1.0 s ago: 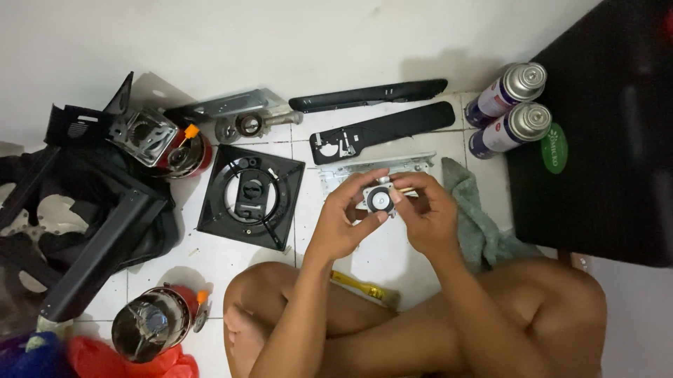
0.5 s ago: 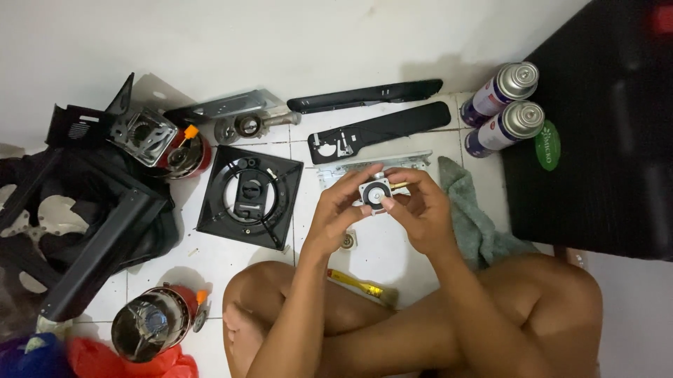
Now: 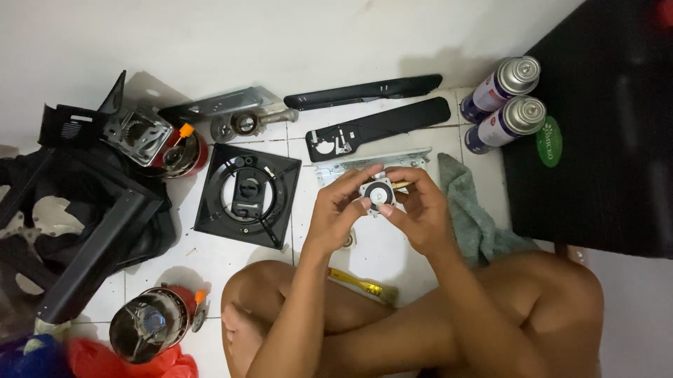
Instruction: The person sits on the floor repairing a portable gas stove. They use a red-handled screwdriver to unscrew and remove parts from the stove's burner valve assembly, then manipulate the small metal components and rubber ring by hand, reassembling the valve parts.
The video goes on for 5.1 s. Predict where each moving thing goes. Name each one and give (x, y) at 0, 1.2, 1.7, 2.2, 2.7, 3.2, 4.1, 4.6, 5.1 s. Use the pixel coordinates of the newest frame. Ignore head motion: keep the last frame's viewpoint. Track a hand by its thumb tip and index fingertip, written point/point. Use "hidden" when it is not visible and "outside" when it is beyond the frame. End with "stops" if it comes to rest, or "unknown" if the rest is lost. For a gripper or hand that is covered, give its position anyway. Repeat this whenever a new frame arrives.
metal valve body with black rubber diaphragm and brass stem: (379, 195) (371, 196) (365, 198) (333, 179) (294, 210) (277, 219) (256, 218) (268, 216) (258, 224)
small square metal valve cover: (348, 239) (348, 239) (348, 239) (348, 239) (351, 240) (358, 230) (351, 222) (352, 225) (375, 217)
left hand: (368, 201)/(379, 168) (365, 204)/(373, 170) (366, 189)/(378, 168) (318, 180)/(332, 155) (277, 216)/(285, 179) (258, 224)/(264, 190) (237, 222)/(242, 190) (246, 217)/(254, 189) (234, 227)/(244, 196)
right hand: (380, 206)/(389, 179) (382, 190)/(378, 178) (376, 191)/(376, 181) (358, 239)/(354, 221) (358, 239)/(355, 221) (361, 230)/(359, 211) (363, 220)/(355, 206) (364, 217)/(359, 210) (389, 209)/(385, 204)

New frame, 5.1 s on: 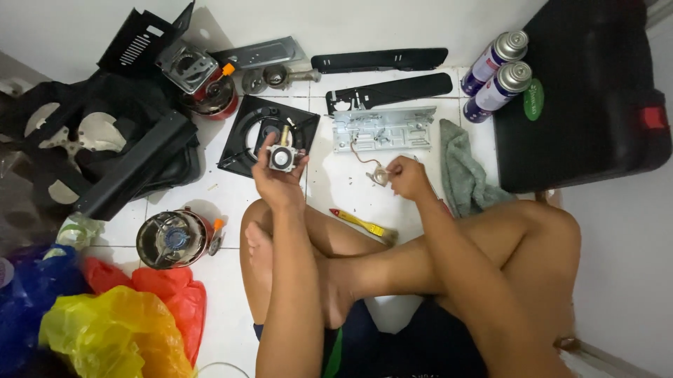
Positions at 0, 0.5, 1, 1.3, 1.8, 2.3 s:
metal valve body with black rubber diaphragm and brass stem: (281, 159) (292, 139) (324, 138) (330, 142) (346, 169) (370, 182)
left hand: (261, 155)/(271, 133) (275, 141)/(292, 121) (293, 126)/(325, 114) (305, 129)/(330, 125) (353, 170)/(351, 150) (363, 173)/(373, 161)
right hand: (391, 177)/(388, 172) (374, 180)/(374, 176) (335, 181)/(338, 178) (331, 183)/(337, 182) (385, 171)/(390, 165) (402, 176)/(405, 170)

